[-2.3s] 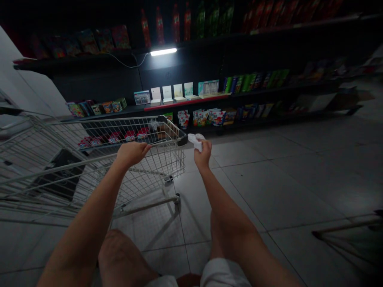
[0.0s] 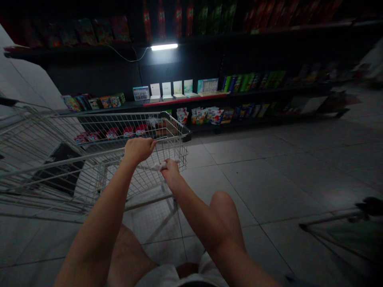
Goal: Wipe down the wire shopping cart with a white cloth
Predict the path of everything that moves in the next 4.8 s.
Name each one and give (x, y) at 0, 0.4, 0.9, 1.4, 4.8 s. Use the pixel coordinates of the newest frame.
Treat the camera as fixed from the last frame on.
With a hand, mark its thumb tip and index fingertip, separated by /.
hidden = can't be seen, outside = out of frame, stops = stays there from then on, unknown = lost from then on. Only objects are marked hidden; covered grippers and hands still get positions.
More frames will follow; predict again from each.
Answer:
wire shopping cart: (102, 163) (97, 166) (99, 166) (97, 168) (94, 173)
white cloth: (163, 166) (164, 137) (153, 140) (134, 149) (173, 194)
left hand: (157, 142)/(150, 146) (160, 139)/(148, 140) (110, 155)/(96, 160) (102, 163)/(88, 166) (164, 218)/(163, 222)
right hand: (161, 159)/(166, 159) (168, 138)/(165, 138) (153, 136)/(153, 139) (148, 152)/(137, 147) (170, 172)/(175, 178)

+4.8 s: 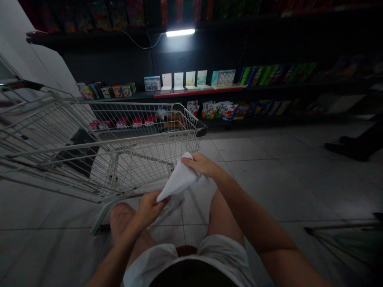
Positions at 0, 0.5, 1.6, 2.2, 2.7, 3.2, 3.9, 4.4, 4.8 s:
white cloth: (180, 179) (169, 199) (168, 179) (164, 190) (165, 182) (165, 166) (151, 148) (141, 152) (165, 144)
left hand: (170, 200)/(169, 203) (167, 195)/(164, 195) (157, 180)/(157, 184) (156, 183)/(155, 173) (151, 181)/(151, 177) (145, 170)/(143, 157) (125, 133)/(121, 144) (122, 137)/(118, 144) (129, 143)/(118, 150)
right hand: (179, 159)/(183, 166) (170, 181)/(166, 186) (177, 172)/(176, 169) (173, 187)/(173, 185) (176, 174)/(174, 175) unknown

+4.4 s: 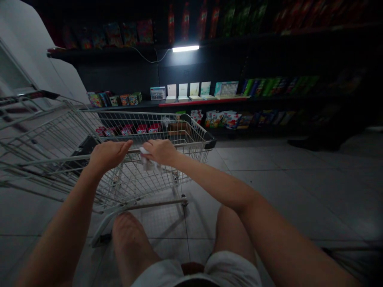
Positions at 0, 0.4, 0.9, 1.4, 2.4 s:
wire shopping cart: (118, 161) (120, 159) (122, 158) (130, 155) (135, 152)
white cloth: (148, 159) (172, 152) (201, 156) (211, 145) (204, 162)
left hand: (132, 144)/(126, 151) (138, 151)/(126, 157) (137, 153)/(120, 161) (195, 147)/(180, 151) (191, 148)/(176, 152)
right hand: (143, 155)/(148, 148) (165, 151)/(173, 146) (196, 147)/(194, 146) (207, 131)/(206, 134) (214, 159)/(212, 153)

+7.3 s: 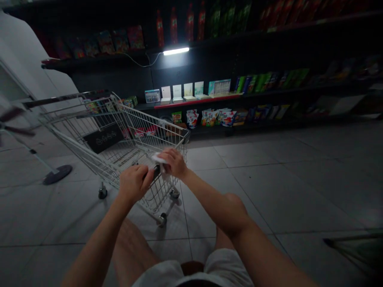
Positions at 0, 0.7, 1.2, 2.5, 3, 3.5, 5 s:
wire shopping cart: (126, 147) (139, 145) (143, 145) (140, 145) (141, 144) (143, 142) (135, 151)
white cloth: (160, 161) (184, 145) (175, 179) (178, 190) (191, 171) hidden (186, 160)
left hand: (154, 170)/(147, 181) (151, 169)/(139, 176) (154, 168)/(142, 174) (152, 166)/(140, 173) (156, 170)/(143, 171) (174, 153)/(167, 158) (169, 158)/(158, 157)
right hand: (163, 162)/(159, 156) (184, 147)/(184, 137) (177, 178)/(172, 171) (181, 177)/(181, 174) (192, 164)/(194, 161) unknown

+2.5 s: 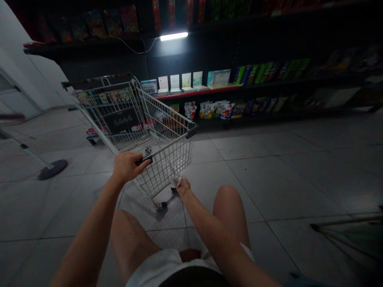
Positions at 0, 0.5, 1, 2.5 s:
wire shopping cart: (136, 137) (137, 136) (140, 134) (131, 144)
white cloth: (177, 183) (189, 164) hidden (185, 153)
left hand: (149, 160)/(137, 167) (154, 163)/(140, 165) (172, 146)/(165, 150) (167, 151)/(156, 150)
right hand: (179, 170)/(179, 167) (190, 157)/(192, 153) unknown

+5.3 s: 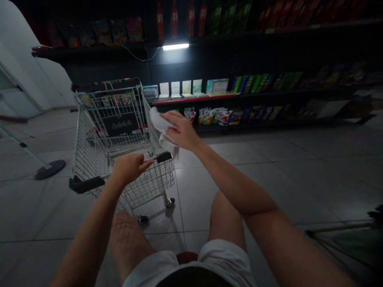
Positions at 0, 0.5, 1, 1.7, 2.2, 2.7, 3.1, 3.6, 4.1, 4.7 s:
wire shopping cart: (123, 151) (120, 151) (117, 151) (116, 154) (125, 152) (140, 147) (152, 143) (157, 143) stops
white cloth: (163, 128) (164, 140) (165, 149) (161, 159) (160, 139) (165, 153) (166, 189) (166, 197) (166, 184) (165, 165)
left hand: (154, 160)/(143, 164) (149, 165)/(137, 171) (146, 167)/(135, 174) (138, 181)/(124, 186) (126, 175)/(117, 188) (160, 182)/(150, 175) (160, 171)/(144, 180) (156, 170)/(141, 179) (154, 171)/(138, 180) (152, 164)/(148, 167)

